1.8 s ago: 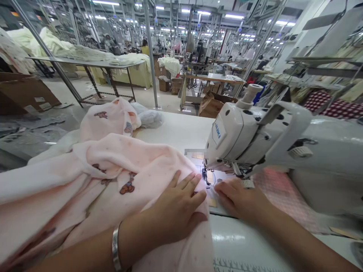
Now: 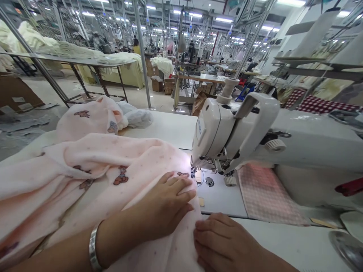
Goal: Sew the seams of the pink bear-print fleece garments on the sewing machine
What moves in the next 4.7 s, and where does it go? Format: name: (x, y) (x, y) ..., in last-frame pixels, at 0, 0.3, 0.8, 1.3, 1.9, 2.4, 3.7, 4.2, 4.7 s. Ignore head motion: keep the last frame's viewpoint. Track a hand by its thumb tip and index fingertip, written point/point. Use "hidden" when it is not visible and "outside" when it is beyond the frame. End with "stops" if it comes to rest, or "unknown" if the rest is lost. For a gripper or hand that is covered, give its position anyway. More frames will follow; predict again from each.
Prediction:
pink bear-print fleece garment: (116, 181) (118, 179) (123, 173) (77, 167) (88, 135) (96, 152) (95, 142) hidden (108, 147)
left hand: (190, 204)/(198, 198) (188, 199)/(194, 195) (188, 181)/(189, 182) (176, 172)/(187, 168) (187, 156)/(192, 150) (181, 202)/(181, 205) (187, 185)/(189, 181) (190, 187)/(187, 193) (183, 168)/(183, 174)
right hand: (198, 248)/(195, 247) (200, 244)/(193, 243) (197, 221)/(192, 221) (193, 215)/(191, 200) (211, 186)/(203, 182) (201, 209)/(194, 206) (198, 197)/(192, 197) (208, 182)/(205, 181) (206, 177)/(202, 174)

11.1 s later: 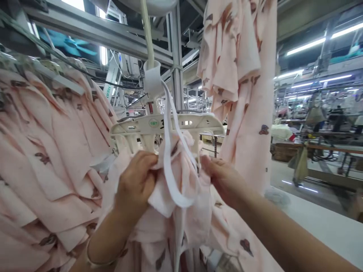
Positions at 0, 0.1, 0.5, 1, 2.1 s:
pink bear-print fleece garment: (233, 238) (233, 238) (233, 238) outside outside
rounded pink fleece pocket piece: (196, 196) (211, 187) hidden hidden hidden
right hand: (204, 152)/(201, 166) (229, 143)/(225, 151) unknown

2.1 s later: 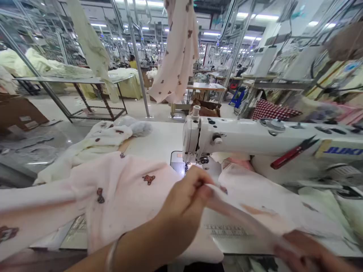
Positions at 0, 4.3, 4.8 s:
pink bear-print fleece garment: (119, 200) (119, 187) (123, 187)
rounded pink fleece pocket piece: (244, 219) (175, 205) (172, 196)
left hand: (204, 183)/(211, 188) (185, 187)/(185, 176) (187, 200)/(183, 184)

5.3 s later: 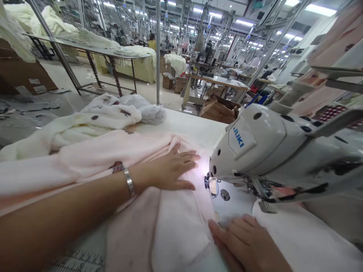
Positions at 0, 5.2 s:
pink bear-print fleece garment: (122, 178) (132, 199)
rounded pink fleece pocket piece: (181, 215) (182, 248)
left hand: (195, 189)/(198, 168) (211, 217)/(208, 204)

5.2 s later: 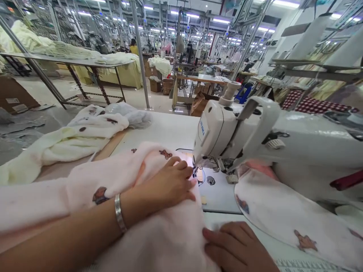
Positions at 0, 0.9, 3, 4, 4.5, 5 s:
pink bear-print fleece garment: (125, 196) (129, 191) outside outside hidden (96, 237)
rounded pink fleece pocket piece: (173, 230) (171, 195) hidden hidden hidden hidden
left hand: (196, 200)/(194, 190) (198, 236)/(203, 210) outside unknown

